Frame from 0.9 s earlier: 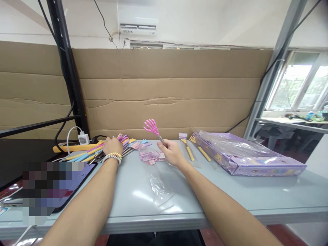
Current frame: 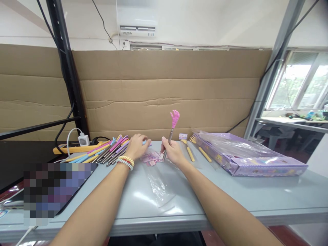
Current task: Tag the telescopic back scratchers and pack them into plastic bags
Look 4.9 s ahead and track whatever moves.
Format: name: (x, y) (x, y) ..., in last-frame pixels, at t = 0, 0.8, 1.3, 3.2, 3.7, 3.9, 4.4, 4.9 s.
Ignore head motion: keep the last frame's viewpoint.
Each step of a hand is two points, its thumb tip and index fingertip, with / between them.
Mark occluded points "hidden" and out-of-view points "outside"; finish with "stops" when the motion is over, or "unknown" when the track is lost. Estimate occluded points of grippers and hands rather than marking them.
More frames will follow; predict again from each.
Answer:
pink telescopic back scratcher: (172, 131) (177, 129) (171, 142) hidden hidden hidden hidden hidden
long clear plastic bag: hidden hidden hidden hidden (175, 166) (175, 166) (172, 161) (163, 151)
left hand: (150, 140)/(149, 141) (171, 153)/(171, 151) (150, 147)/(150, 147) (126, 146)/(124, 144) (151, 155)/(150, 150) (152, 156)/(150, 151) (143, 142)/(144, 140) (148, 135)/(145, 132)

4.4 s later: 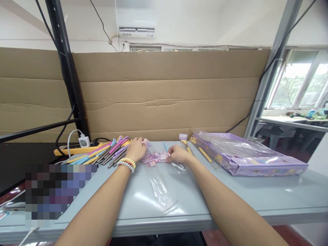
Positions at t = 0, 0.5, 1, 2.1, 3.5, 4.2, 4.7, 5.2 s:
long clear plastic bag: (172, 161) (163, 151) (176, 184) (135, 202) (143, 206) (145, 205) (151, 203) (154, 202)
small pink paper tag: hidden (164, 151) (165, 142) (161, 150) (159, 153) stops
left hand: (143, 142)/(145, 141) (148, 136)/(145, 133) (164, 148)/(166, 148) (158, 152)/(159, 145) (160, 155)/(159, 153) (156, 157)/(159, 154) (160, 158)/(158, 156) (160, 156)/(158, 155)
right hand: (167, 162)/(171, 158) (163, 157)/(167, 152) (161, 145)/(163, 146) (161, 157)/(159, 149) (164, 153)/(161, 153) stops

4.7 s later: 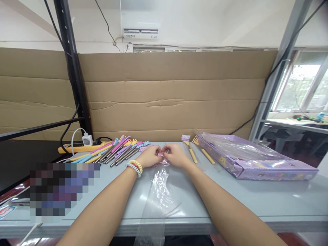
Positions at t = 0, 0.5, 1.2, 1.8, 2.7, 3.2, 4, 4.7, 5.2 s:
long clear plastic bag: (153, 204) (156, 203) (156, 203) (154, 203) (151, 200) (140, 197) (144, 182) (143, 176) (140, 184)
small pink paper tag: (161, 155) (162, 155) (162, 155) (162, 156) (161, 151) (160, 150) (165, 142) (165, 142) (163, 147)
left hand: (162, 158)/(161, 156) (162, 157)/(160, 155) (161, 158)/(162, 154) (160, 159)/(162, 155) (165, 160)/(161, 146) (158, 155)/(160, 153) (157, 151)/(155, 153) (151, 138)/(150, 148) (153, 141)/(151, 150)
right hand: (166, 154)/(162, 155) (165, 155)/(163, 156) (165, 156)/(164, 159) (165, 157)/(164, 159) (165, 148)/(164, 150) (162, 149)/(161, 154) (168, 142)/(168, 144) (168, 142)/(168, 145) (166, 147)/(166, 150)

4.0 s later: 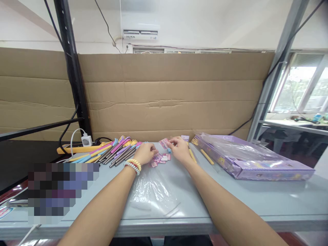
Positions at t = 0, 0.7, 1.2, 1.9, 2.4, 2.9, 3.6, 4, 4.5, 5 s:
long clear plastic bag: (143, 183) (142, 177) (139, 184) (143, 179) (142, 183) (141, 189) (142, 191) (140, 193) stops
small pink paper tag: (165, 143) (164, 143) (162, 147) (161, 149) (160, 150) (160, 149) (161, 151) stops
left hand: (157, 151)/(155, 154) (150, 138)/(149, 148) (153, 142)/(151, 151) (148, 144)/(143, 130) (152, 149)/(155, 151) (162, 149)/(156, 157) (162, 149)/(157, 158) (165, 149)/(159, 158) (164, 149)/(159, 158) (164, 152)/(160, 159)
right hand: (167, 142)/(167, 144) (168, 142)/(167, 145) (166, 147)/(166, 150) (164, 149)/(163, 153) (163, 149)/(163, 154) (162, 149)/(162, 151) (161, 153)/(162, 155) (161, 153)/(163, 157) (161, 154)/(163, 158) (162, 157)/(164, 159)

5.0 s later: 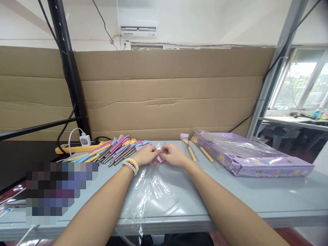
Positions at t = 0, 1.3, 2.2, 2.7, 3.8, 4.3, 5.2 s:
long clear plastic bag: (140, 191) (146, 188) (146, 188) (145, 189) (144, 189) (145, 189) (148, 191)
small pink paper tag: (160, 151) (162, 148) (178, 136) (175, 138) (176, 135) (191, 130) (165, 147)
right hand: (162, 155)/(163, 157) (162, 152)/(162, 153) (177, 143)/(176, 137) (175, 146)/(173, 139) (173, 148)/(175, 136) (181, 142)/(185, 130) (172, 152)/(166, 151)

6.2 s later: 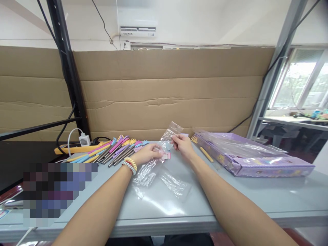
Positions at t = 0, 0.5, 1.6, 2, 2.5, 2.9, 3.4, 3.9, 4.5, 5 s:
long clear plastic bag: (156, 157) (163, 146) (212, 122) (237, 144) stops
long clear plastic bag: (173, 183) (173, 183) (173, 183) (173, 183) (173, 183) (170, 181) (176, 181) (177, 180) (179, 179) (180, 177)
left hand: (165, 154)/(162, 150) (163, 151)/(160, 155) (160, 148)/(159, 148) (162, 151)/(160, 152) (163, 153)/(161, 154) (162, 154)/(161, 156) (162, 156)/(160, 157) stops
right hand: (171, 135)/(173, 140) (167, 141)/(169, 144) (204, 127)/(206, 124) (214, 128)/(233, 126) (165, 163)/(167, 157) (161, 164)/(165, 158) (161, 168)/(166, 164) (160, 172)/(168, 167) (164, 169)/(168, 169) (163, 169)/(167, 170)

